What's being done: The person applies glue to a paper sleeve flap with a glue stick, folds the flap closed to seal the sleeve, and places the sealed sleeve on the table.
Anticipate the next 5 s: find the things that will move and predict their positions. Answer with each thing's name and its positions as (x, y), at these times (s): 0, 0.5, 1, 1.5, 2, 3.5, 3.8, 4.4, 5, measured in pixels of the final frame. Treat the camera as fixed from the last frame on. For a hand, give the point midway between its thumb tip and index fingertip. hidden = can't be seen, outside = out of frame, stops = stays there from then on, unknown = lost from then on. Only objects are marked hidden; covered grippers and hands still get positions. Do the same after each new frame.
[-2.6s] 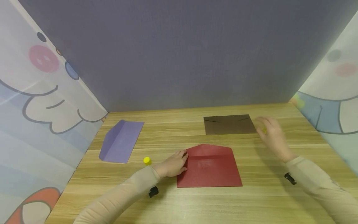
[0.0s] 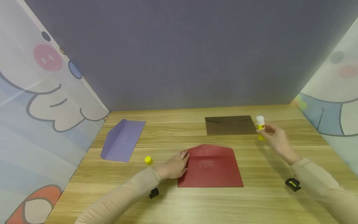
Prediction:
yellow glue stick: (261, 128) (250, 129) (239, 134) (228, 139) (216, 149) (205, 159) (208, 158) (216, 159) (208, 158)
right hand: (264, 129) (253, 130) (240, 137) (229, 139) (216, 151) (202, 162) (206, 162) (215, 163) (205, 162)

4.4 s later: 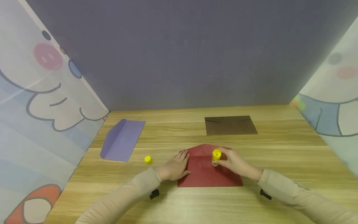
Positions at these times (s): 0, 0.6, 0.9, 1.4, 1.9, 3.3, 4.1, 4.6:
yellow glue stick: (216, 158) (207, 158) (202, 158) (202, 158) (213, 157) (226, 161) (228, 156) (239, 146)
right hand: (214, 162) (205, 161) (199, 162) (200, 162) (211, 161) (229, 162) (229, 157) (240, 148)

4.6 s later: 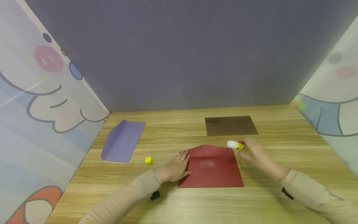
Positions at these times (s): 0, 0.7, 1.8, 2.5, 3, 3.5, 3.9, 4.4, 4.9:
yellow glue stick: (239, 146) (261, 132) (278, 133) stops
right hand: (241, 148) (267, 134) (285, 133) (284, 134) (283, 134) (289, 128) (285, 125) (261, 133) (240, 143)

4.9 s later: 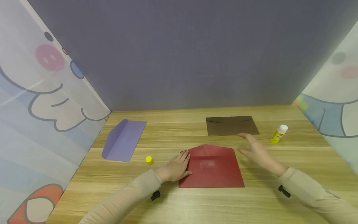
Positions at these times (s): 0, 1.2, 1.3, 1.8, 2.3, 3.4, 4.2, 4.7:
right hand: (241, 143) (227, 160) (227, 160) (227, 160) (227, 161) (227, 167) (228, 170) (224, 170)

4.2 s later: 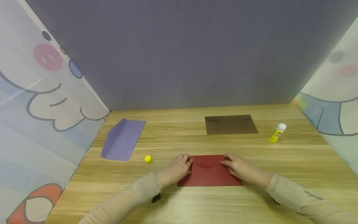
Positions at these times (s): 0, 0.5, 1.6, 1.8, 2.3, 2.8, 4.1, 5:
right hand: (227, 169) (223, 169) (202, 178) (204, 179) (211, 178) (219, 175) (207, 179) (222, 176)

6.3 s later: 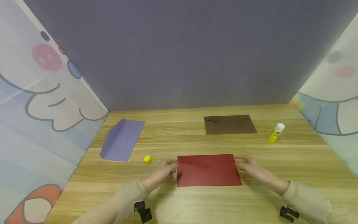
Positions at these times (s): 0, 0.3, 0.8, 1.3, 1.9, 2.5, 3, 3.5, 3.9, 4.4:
red envelope: (208, 170) (208, 170) (208, 170) (207, 166) (209, 147) (209, 127) (208, 124) stops
left hand: (177, 166) (178, 169) (177, 169) (175, 166) (178, 146) (182, 128) (183, 123) (185, 126) (185, 128) (186, 130)
right hand: (239, 163) (240, 164) (239, 164) (239, 164) (239, 145) (237, 125) (231, 121) (230, 122) (229, 123) unknown

